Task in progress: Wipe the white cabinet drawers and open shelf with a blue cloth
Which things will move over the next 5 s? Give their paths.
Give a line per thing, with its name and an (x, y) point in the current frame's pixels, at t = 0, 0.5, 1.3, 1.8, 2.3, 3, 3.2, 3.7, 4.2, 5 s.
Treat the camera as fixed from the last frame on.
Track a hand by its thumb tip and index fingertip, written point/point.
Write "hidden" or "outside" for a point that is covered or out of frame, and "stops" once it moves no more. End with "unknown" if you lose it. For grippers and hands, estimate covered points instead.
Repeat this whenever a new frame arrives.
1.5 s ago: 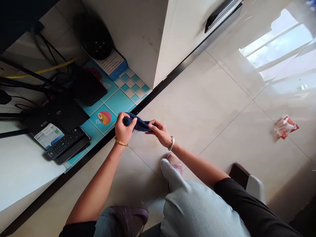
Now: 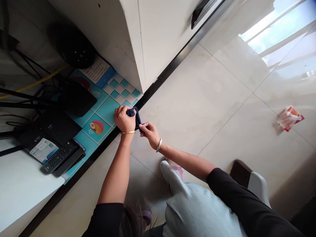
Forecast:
dark blue cloth: (136, 118) (135, 122) (129, 128) (129, 123) (126, 126) (125, 126) (128, 127) (129, 130) (148, 108) (145, 108)
left hand: (131, 112)/(131, 114) (130, 113)/(130, 115) (123, 120)/(123, 123) (123, 118)/(123, 120) (122, 117)/(122, 118) (121, 117)/(120, 118) (123, 121)/(122, 121) (125, 123)/(125, 124) (142, 116)/(140, 115) (129, 134)/(136, 124)
right hand: (138, 124)/(143, 128) (138, 126)/(143, 130) (134, 129)/(140, 133) (130, 131)/(137, 134) (129, 132)/(136, 134) (128, 133)/(135, 135) (129, 133)/(135, 136) (131, 134)/(137, 137) (153, 105)/(156, 97) (132, 110)/(135, 99)

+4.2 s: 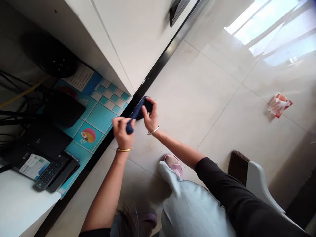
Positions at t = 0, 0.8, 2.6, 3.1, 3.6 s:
dark blue cloth: (139, 111) (138, 110) (103, 109) (108, 108) (111, 107)
round black speaker: (53, 57) (53, 57) (62, 66) (55, 60) hidden
left hand: (134, 120)/(132, 118) (123, 139)/(130, 128) (50, 75)/(73, 77) (37, 66)/(73, 73) unknown
right hand: (145, 107)/(146, 99) (125, 114)/(127, 102) (100, 106)/(107, 103) (105, 106)/(110, 103) (108, 105)/(111, 100)

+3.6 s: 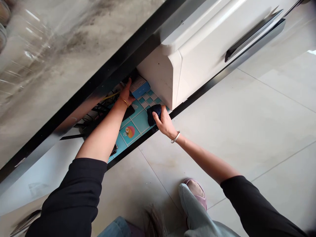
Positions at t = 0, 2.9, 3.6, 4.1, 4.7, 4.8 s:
dark blue cloth: (154, 114) (143, 91) (166, 138) (161, 143) (155, 148) (158, 153)
round black speaker: hidden (107, 144) (106, 154) (103, 144) (102, 121) (103, 120)
blue box with white label: hidden (130, 142) (131, 149) (130, 142) (126, 121) (127, 121)
right hand: (153, 112)/(156, 109) (141, 98)/(140, 90) (173, 137)/(165, 135) unknown

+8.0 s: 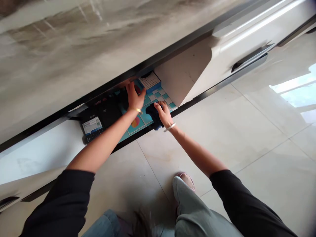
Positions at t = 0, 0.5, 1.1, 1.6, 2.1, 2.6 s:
dark blue cloth: (154, 115) (102, 178) (70, 182) (70, 186) (73, 171) (80, 163)
left hand: (148, 87)/(138, 79) (103, 181)/(107, 163) (58, 196)/(60, 190) (58, 195)/(59, 182) (77, 179)/(78, 168) (70, 190)/(77, 181)
right hand: (154, 102)/(155, 108) (100, 184)/(107, 176) (71, 164)/(73, 160) (72, 177)/(80, 172) (68, 187)/(74, 176) (74, 169)/(75, 143)

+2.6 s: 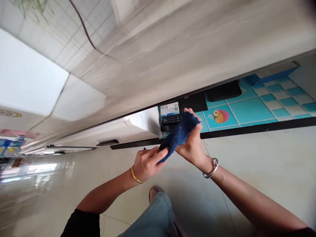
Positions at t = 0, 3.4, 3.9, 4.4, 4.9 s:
dark blue cloth: (178, 135) (159, 134) (161, 132) (161, 134) (165, 138)
left hand: (164, 155)/(169, 150) (153, 150)/(156, 141) (153, 151)/(158, 140) (154, 152)/(159, 141) (155, 161)/(159, 148)

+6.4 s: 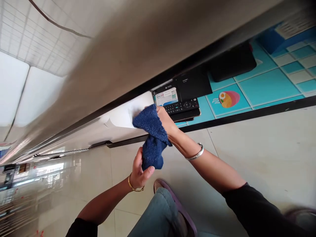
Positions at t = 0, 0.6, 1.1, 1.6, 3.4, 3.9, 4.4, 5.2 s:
dark blue cloth: (153, 134) (153, 137) (148, 143) (145, 138) (149, 149) (147, 147) (141, 135) (158, 141)
left hand: (151, 168)/(150, 149) (151, 169)/(150, 150) (147, 168)/(145, 151) (147, 160)/(140, 139) (153, 165)/(146, 145) (146, 165)/(144, 151) (146, 154)/(142, 146) (145, 155)/(141, 149)
right hand: (144, 122)/(154, 123) (142, 120)/(152, 123) (133, 128)/(147, 128) unknown

